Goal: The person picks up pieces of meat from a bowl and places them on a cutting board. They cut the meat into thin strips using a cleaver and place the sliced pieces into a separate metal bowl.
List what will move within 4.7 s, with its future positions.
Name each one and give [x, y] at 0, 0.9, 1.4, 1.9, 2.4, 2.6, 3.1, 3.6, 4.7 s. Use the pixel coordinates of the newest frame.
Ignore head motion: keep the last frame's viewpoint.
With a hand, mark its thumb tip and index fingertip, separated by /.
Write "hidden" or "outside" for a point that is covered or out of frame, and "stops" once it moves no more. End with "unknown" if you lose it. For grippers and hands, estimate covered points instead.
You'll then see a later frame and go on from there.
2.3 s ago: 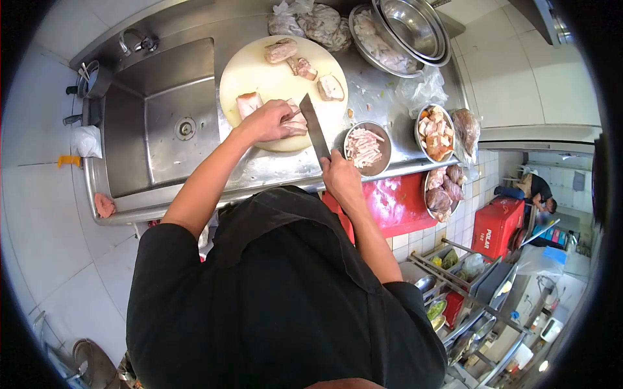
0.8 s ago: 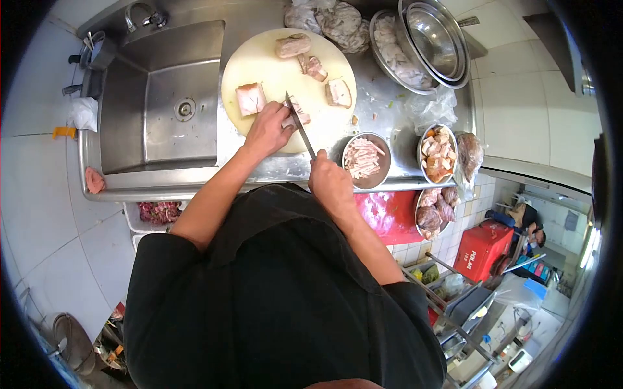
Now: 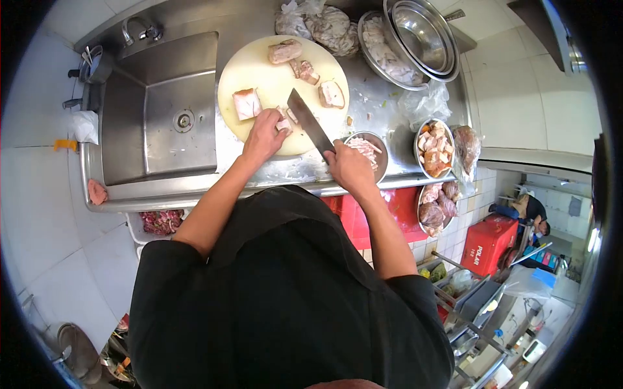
steel cleaver with wooden handle: [312, 127] [345, 156] [317, 167] [425, 182] [429, 200] [435, 190] [344, 137] [308, 138] [282, 119]
flat piece of pork belly: [286, 121] [301, 114] [302, 113] [436, 141] [439, 149] [433, 141] stops
square block of pork belly: [246, 103] [246, 103] [246, 103] [246, 103] [246, 103] [246, 103] [250, 107] [274, 122] [276, 121]
left hand: [285, 131]/[281, 119] [303, 116]/[292, 100] [315, 123]/[313, 109] [446, 154]/[453, 144] [439, 154]/[447, 147] [411, 137]/[422, 127] [257, 120]/[241, 92] [280, 135]/[271, 108] [277, 137]/[277, 112]
right hand: [327, 154]/[337, 152] [346, 178]/[349, 180] [320, 173]/[321, 176] [422, 186]/[418, 188] [421, 211]/[420, 210] [425, 200]/[424, 199] [350, 167]/[352, 166] [318, 167]/[325, 161] [311, 157]/[309, 150]

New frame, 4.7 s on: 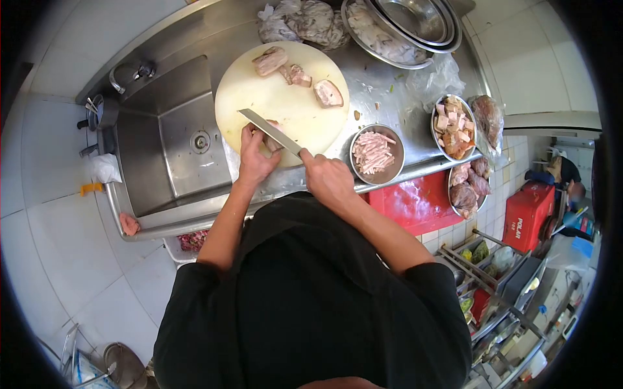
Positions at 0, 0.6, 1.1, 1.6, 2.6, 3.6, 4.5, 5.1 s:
steel cleaver with wooden handle: [275, 134] [290, 144] [297, 137] [277, 142] [313, 152] [344, 176] [334, 151] [332, 150]
square block of pork belly: [273, 136] [265, 139] [268, 136] [270, 139] [262, 128] [280, 136] [266, 135] [270, 136]
pork skin trimmings: hidden hidden hidden [277, 128] [305, 139] [434, 117] hidden hidden
left hand: [278, 151]/[272, 127] [261, 153]/[254, 138] [270, 145]/[263, 128] [278, 146]/[268, 129] [273, 129]/[271, 109] [441, 121]/[438, 119] [264, 145]/[260, 120] [265, 135]/[269, 123]
right hand: [312, 167]/[310, 160] [319, 172]/[318, 167] [317, 169]/[322, 163] [310, 174]/[310, 170] [333, 175]/[341, 168] [359, 198]/[361, 186] [350, 180]/[355, 174] [344, 180]/[352, 175]

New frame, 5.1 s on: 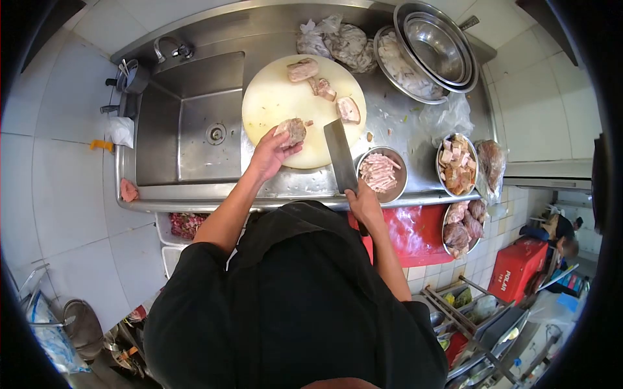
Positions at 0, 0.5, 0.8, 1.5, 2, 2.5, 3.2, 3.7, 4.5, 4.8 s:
steel cleaver with wooden handle: [342, 160] [337, 159] [322, 153] [322, 151] [321, 152] [323, 152] [324, 154] [340, 143] [348, 157] [346, 157]
square block of pork belly: [291, 132] [292, 132] [295, 138] [299, 137] [303, 142] [306, 144] [307, 144] [317, 137] [326, 150] [323, 150]
left hand: [286, 131]/[291, 123] [286, 129]/[294, 129] [292, 139]/[287, 126] [299, 142]/[297, 126] [303, 145]/[303, 129] [302, 148]/[302, 133] [305, 147]/[302, 137] [316, 155]/[313, 144] [319, 163]/[327, 147] [319, 161]/[325, 144]
right hand: [347, 190]/[356, 187] [345, 190]/[353, 186] [334, 186]/[341, 182] [330, 184]/[336, 177] [329, 186]/[335, 178] [329, 185]/[335, 183] [336, 191]/[336, 186] [341, 177]/[346, 174] [354, 192]/[356, 193] [351, 194]/[354, 195]

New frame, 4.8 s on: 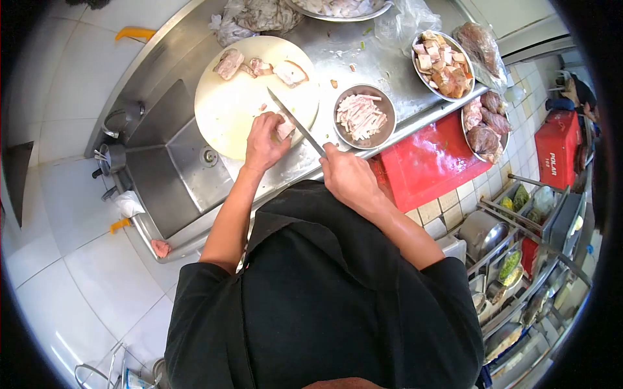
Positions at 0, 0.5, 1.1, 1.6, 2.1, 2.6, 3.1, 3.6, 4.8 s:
steel cleaver with wooden handle: [300, 125] [289, 120] [281, 112] [357, 107] [442, 149] [403, 125] [310, 122] [304, 128] [287, 121]
pork belly offcut: hidden hidden [297, 117] [298, 114] [428, 64] hidden hidden hidden hidden
left hand: [287, 139]/[281, 121] [286, 138]/[281, 121] [284, 141]/[278, 125] [304, 118]/[295, 110] [425, 69]/[414, 63] [301, 101]/[301, 89] [284, 139]/[278, 123] [287, 133]/[287, 116] [283, 138]/[282, 120]
right hand: [325, 160]/[331, 158] [320, 159]/[320, 157] [306, 147]/[307, 144] [369, 145]/[375, 143] [435, 172]/[431, 172] [407, 160]/[408, 155] [333, 153]/[337, 152] [338, 165]/[339, 163] [316, 156]/[316, 155]

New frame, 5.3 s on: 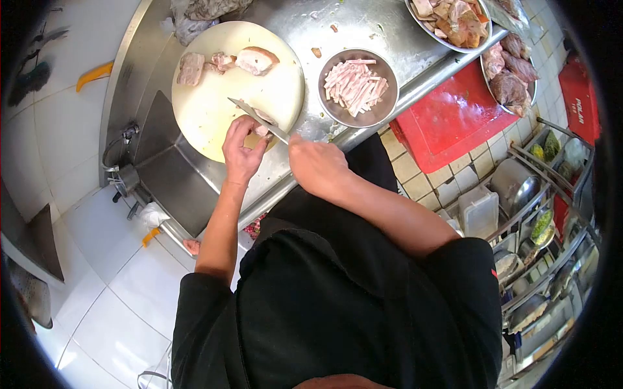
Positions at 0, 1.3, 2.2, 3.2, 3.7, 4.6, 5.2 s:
steel cleaver with wooden handle: [263, 122] [270, 137] [265, 132] [258, 121] [263, 119] [274, 141] [272, 140]
square block of pork belly: [260, 126] [254, 132] [253, 132] [261, 130] [260, 130] [210, 131] [210, 131]
left hand: [264, 138]/[256, 125] [267, 138]/[257, 122] [266, 139]/[255, 124] [265, 138]/[255, 127] [267, 138]/[252, 128] [258, 128]/[261, 123] [258, 127]/[264, 121]
right hand: [301, 156]/[302, 152] [318, 177]/[318, 167] [310, 172]/[309, 162] [296, 155]/[298, 151] [296, 151]/[302, 143] [312, 155]/[311, 148] [311, 156]/[312, 148]

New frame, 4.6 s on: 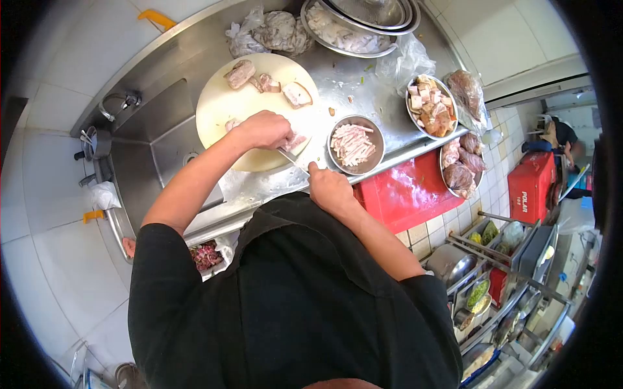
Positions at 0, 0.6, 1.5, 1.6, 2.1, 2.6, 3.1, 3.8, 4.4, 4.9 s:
steel cleaver with wooden handle: [290, 158] [289, 156] [318, 142] [316, 144] [308, 143] [293, 138] [300, 155] [320, 157] [310, 146] [298, 153]
left hand: [281, 143]/[282, 142] [279, 143]/[284, 142] [289, 148]/[283, 128] [291, 151]/[285, 129] [284, 152]/[285, 140] [286, 150]/[287, 139] [285, 133]/[288, 120] [394, 82]/[395, 63] [278, 147]/[280, 140] [283, 149]/[283, 139]
right hand: [317, 178]/[317, 174] [317, 178]/[317, 173] [335, 171]/[341, 167] [331, 173]/[338, 169] [323, 172]/[332, 173] [314, 168]/[317, 166] [328, 179]/[327, 163] [328, 179]/[335, 169] [322, 179]/[325, 170] [320, 176]/[323, 180]

